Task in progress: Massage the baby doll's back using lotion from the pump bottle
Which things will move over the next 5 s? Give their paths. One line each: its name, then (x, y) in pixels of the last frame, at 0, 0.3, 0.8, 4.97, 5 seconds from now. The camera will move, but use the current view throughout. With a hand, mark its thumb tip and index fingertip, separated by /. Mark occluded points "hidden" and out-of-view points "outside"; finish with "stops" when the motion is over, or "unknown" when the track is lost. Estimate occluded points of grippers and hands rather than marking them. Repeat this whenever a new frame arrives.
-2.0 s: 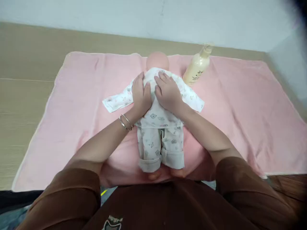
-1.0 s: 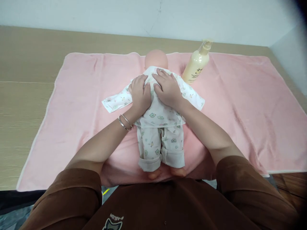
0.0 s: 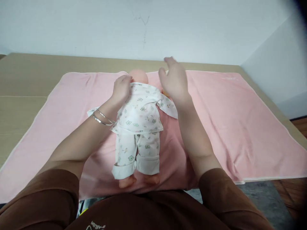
left hand: (131, 75)/(134, 81) (147, 49)/(162, 60) (150, 53)/(162, 62) (112, 80)/(123, 73) (112, 80)/(123, 73)
right hand: (164, 70)/(164, 60) (176, 64)/(178, 46) (165, 71)/(165, 60) (110, 98)/(102, 85) (116, 94)/(109, 85)

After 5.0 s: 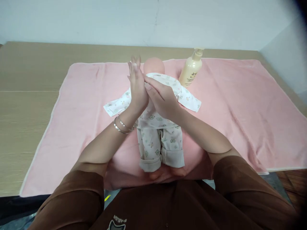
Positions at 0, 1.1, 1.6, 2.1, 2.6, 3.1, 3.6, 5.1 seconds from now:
left hand: (137, 70)/(142, 61) (142, 78)/(149, 78) (144, 83)/(149, 78) (150, 83)/(151, 80) (154, 88)/(152, 79) (155, 88)/(154, 80) (159, 90)/(157, 82) (149, 86)/(151, 82)
right hand: (146, 85)/(133, 76) (154, 93)/(151, 82) (153, 92)/(152, 81) (155, 91)/(158, 80) (156, 86)/(159, 78) (158, 84)/(162, 78) (161, 82)/(161, 80) (157, 93)/(160, 80)

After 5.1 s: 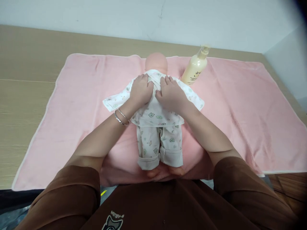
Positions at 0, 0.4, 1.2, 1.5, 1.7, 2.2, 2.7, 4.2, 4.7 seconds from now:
left hand: (151, 82)/(153, 78) (156, 83)/(154, 76) (156, 89)/(156, 79) (152, 83)/(153, 80) (160, 92)/(159, 81) (152, 83)/(153, 75) (153, 81)/(153, 75) (174, 63)/(173, 61) (184, 32)/(190, 41)
right hand: (159, 90)/(163, 77) (162, 82)/(162, 79) (163, 85)/(165, 74) (160, 89)/(159, 79) (166, 79)/(162, 74) (165, 79)/(162, 74) (160, 79)/(158, 67) (192, 55)/(194, 32) (194, 57)/(194, 42)

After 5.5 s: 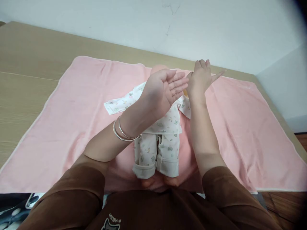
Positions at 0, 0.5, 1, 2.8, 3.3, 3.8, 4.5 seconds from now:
left hand: (170, 74)/(183, 71) (183, 81)/(199, 83) (166, 77)/(186, 72) (180, 92)/(190, 70) unknown
right hand: (198, 73)/(190, 65) (198, 76)/(192, 66) (183, 70)/(183, 42) (182, 85)/(170, 47) unknown

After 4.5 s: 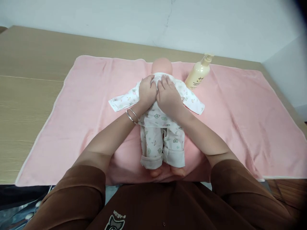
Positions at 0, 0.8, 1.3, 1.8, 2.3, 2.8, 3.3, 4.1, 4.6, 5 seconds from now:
left hand: (153, 82)/(157, 77) (162, 85)/(161, 80) (163, 86)/(161, 87) (164, 87)/(159, 86) (162, 83)/(158, 82) (163, 86)/(160, 82) (160, 80)/(158, 84) (161, 83)/(158, 85) (158, 82)/(158, 86) (159, 84)/(159, 87)
right hand: (159, 90)/(159, 79) (165, 83)/(172, 79) (165, 82)/(169, 83) (165, 83)/(171, 79) (164, 82)/(169, 78) (166, 79)/(168, 86) (165, 80)/(167, 84) (165, 84)/(168, 87) (163, 85)/(167, 85) (164, 84)/(167, 85)

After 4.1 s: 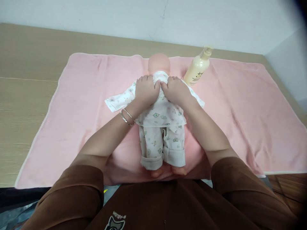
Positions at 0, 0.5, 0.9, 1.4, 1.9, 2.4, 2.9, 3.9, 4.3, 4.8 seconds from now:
left hand: (158, 80)/(155, 82) (156, 79)/(155, 83) (156, 81)/(157, 84) (157, 81)/(155, 82) (155, 79)/(152, 82) (155, 79)/(152, 82) (158, 82)/(154, 80) (156, 81)/(152, 75) (158, 81)/(154, 81) (157, 82)/(153, 77)
right hand: (162, 81)/(166, 84) (160, 82)/(164, 81) (161, 81)/(165, 81) (161, 79)/(165, 82) (161, 83)/(164, 82) (161, 82)/(164, 81) (162, 79)/(166, 82) (161, 81)/(165, 82) (162, 82)/(165, 85) (161, 81)/(165, 76)

